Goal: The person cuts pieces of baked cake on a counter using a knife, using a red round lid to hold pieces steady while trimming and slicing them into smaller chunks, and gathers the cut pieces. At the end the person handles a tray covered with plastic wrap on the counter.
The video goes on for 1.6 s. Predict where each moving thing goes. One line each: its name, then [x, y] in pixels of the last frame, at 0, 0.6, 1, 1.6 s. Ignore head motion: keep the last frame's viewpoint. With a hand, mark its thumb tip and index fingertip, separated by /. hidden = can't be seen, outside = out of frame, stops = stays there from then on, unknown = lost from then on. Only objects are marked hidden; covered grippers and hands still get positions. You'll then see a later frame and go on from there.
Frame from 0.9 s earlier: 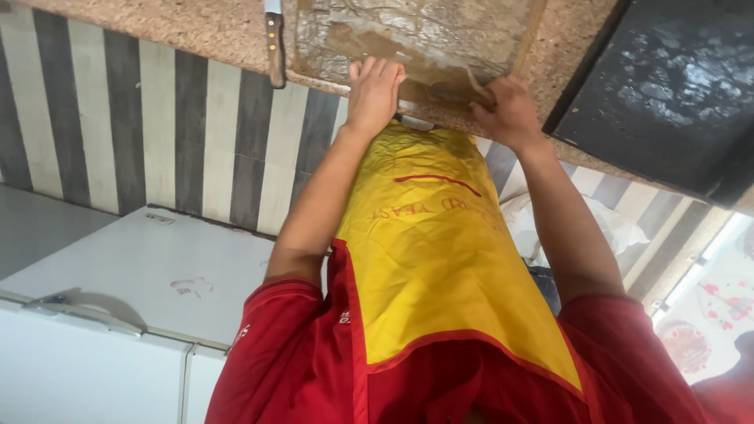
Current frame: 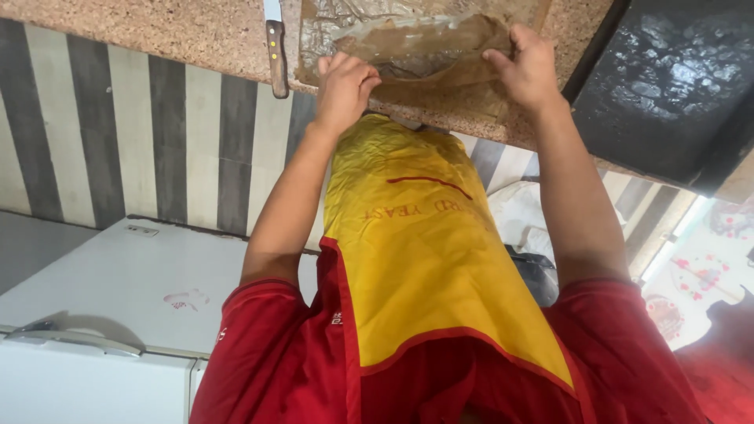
brown baking paper sheet: [430, 65] [448, 45] [466, 43] [464, 38]
left hand: [380, 82]/[375, 80] [384, 32]/[378, 31] [346, 65]/[335, 48] [306, 65]/[299, 53]
right hand: [485, 57]/[507, 50] outside [427, 58]/[417, 11] [375, 56]/[374, 50]

